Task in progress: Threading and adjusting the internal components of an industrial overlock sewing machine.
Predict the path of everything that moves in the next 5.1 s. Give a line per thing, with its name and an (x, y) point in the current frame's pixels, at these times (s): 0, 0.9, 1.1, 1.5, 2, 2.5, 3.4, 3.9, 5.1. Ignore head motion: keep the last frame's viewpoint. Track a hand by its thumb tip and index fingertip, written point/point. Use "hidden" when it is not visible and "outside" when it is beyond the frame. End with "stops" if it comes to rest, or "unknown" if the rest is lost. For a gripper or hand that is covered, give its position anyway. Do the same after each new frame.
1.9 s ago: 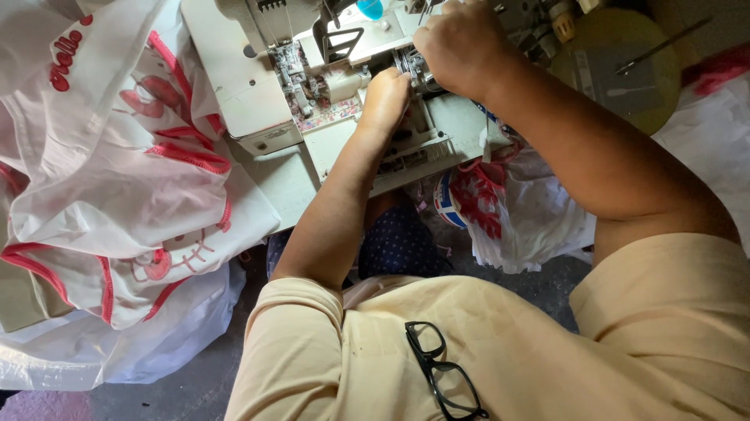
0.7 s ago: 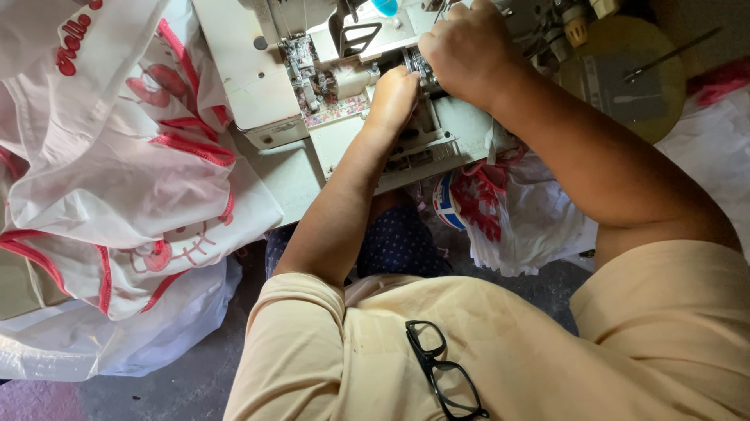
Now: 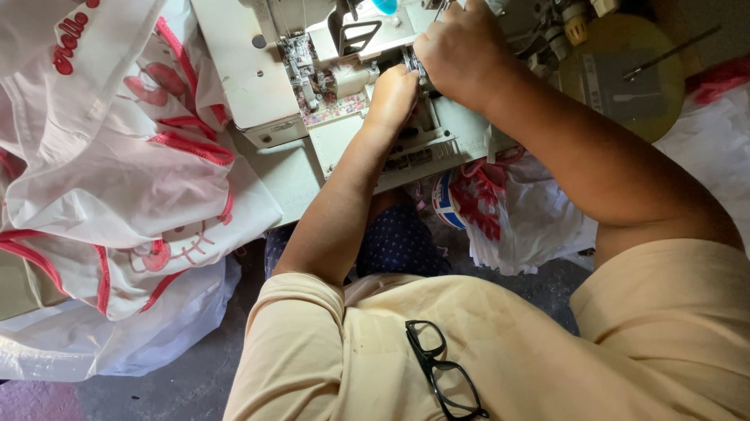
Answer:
left hand: (412, 77)/(409, 88) (414, 76)/(409, 88) (414, 75)/(411, 89) (415, 75)/(411, 89) (414, 76)/(411, 89) (412, 76)/(412, 89) (414, 76)/(412, 89) (414, 78)/(411, 90) (392, 104)/(397, 106)

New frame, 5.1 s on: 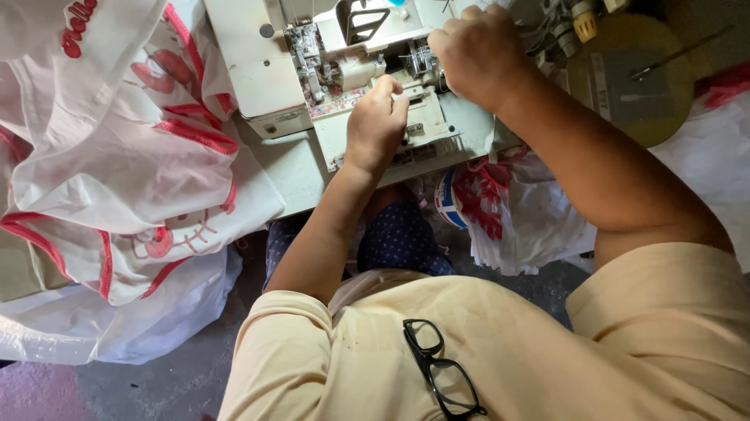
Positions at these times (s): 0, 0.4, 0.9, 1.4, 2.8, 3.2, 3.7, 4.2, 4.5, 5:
metal tweezers: hidden (408, 53) (399, 65) (395, 67) (404, 108) (421, 125) (445, 87) (428, 90) (422, 88) (452, 82)
white sewing thread: hidden hidden (379, 80) (380, 78) (379, 107) (391, 90) (423, 89) (414, 88) (409, 84) (393, 72)
left hand: (398, 99)/(403, 102) (380, 104)/(385, 106) (375, 105)/(372, 82) (377, 105)/(369, 75) (354, 81)/(361, 96) (373, 92)/(379, 98) (399, 106)/(419, 98) (407, 102)/(417, 100) (403, 89)/(401, 96) (369, 90)/(372, 105)
right hand: (466, 54)/(458, 61) (453, 52)/(440, 68) (427, 69)/(434, 76) (415, 70)/(424, 82) (422, 103)/(436, 123) (434, 129)/(440, 132) (467, 98)/(478, 104) (440, 94)/(440, 97) (434, 95)/(433, 98) (462, 89)/(464, 92)

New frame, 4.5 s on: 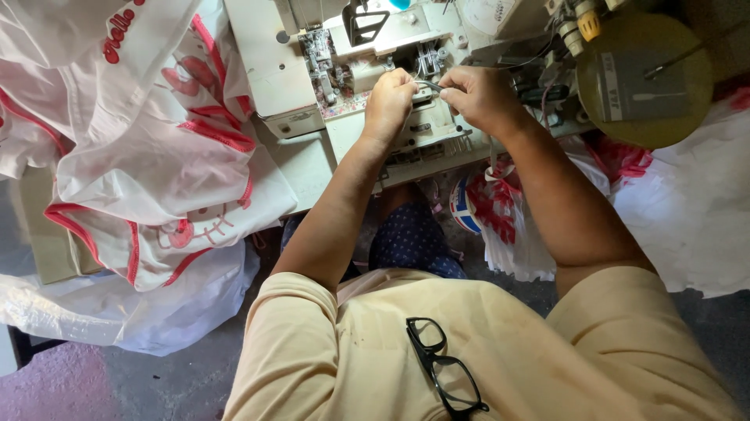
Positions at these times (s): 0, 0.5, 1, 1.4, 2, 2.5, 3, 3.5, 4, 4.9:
metal tweezers: (430, 85) (459, 79) (420, 91) (412, 95) (407, 78) (399, 80) (397, 75) (396, 74) (395, 70) (385, 64)
white sewing thread: (417, 82) (400, 68) (402, 94) (400, 94) (391, 73) (388, 71) (384, 67) (383, 67) (385, 68) (379, 70)
left hand: (412, 87)/(410, 94) (377, 86)/(379, 100) (387, 97)/(382, 110) (384, 101)/(383, 110) (367, 85)/(374, 63) (378, 94)/(385, 65) (371, 98)/(374, 73) (370, 99)/(374, 74) (380, 93)/(378, 64) (371, 79)/(385, 81)
right hand: (442, 91)/(441, 95) (469, 85)/(471, 89) (434, 91)/(423, 89) (430, 90)/(429, 96) (427, 84)/(429, 100) (416, 93)/(422, 101) (420, 90)/(421, 102) (414, 88)/(417, 99) (409, 82)/(413, 90) (402, 72)/(407, 89)

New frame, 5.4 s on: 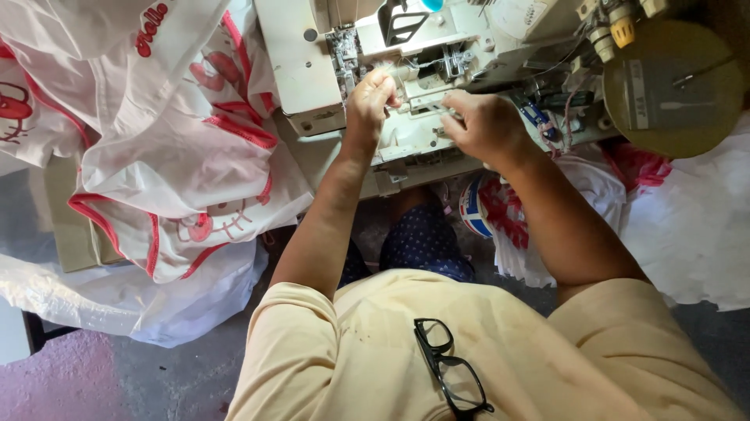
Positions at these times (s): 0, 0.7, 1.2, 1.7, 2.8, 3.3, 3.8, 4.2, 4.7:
metal tweezers: (438, 109) (410, 85) (440, 74) (446, 73) (480, 76) (479, 77) (488, 72) (485, 17) (486, 12)
white sewing thread: (409, 102) (399, 80) (404, 64) (405, 65) (406, 71) (405, 80) (398, 91) (398, 88) (390, 90)
left hand: (386, 87)/(392, 103) (387, 81)/(401, 87) (383, 79)/(391, 95) (387, 91)/(392, 107) (391, 97)/(401, 111) (383, 124)/(388, 140) (377, 141)/(381, 158) (373, 143)/(379, 162) (362, 145)/(367, 163)
right hand: (447, 114)/(450, 118) (421, 92)/(424, 103) (456, 81)/(459, 98) (471, 80)/(477, 96) (490, 79)/(486, 85) (498, 83)/(501, 100) (508, 84)/(512, 96) (515, 55)/(505, 62) (517, 38)/(505, 51)

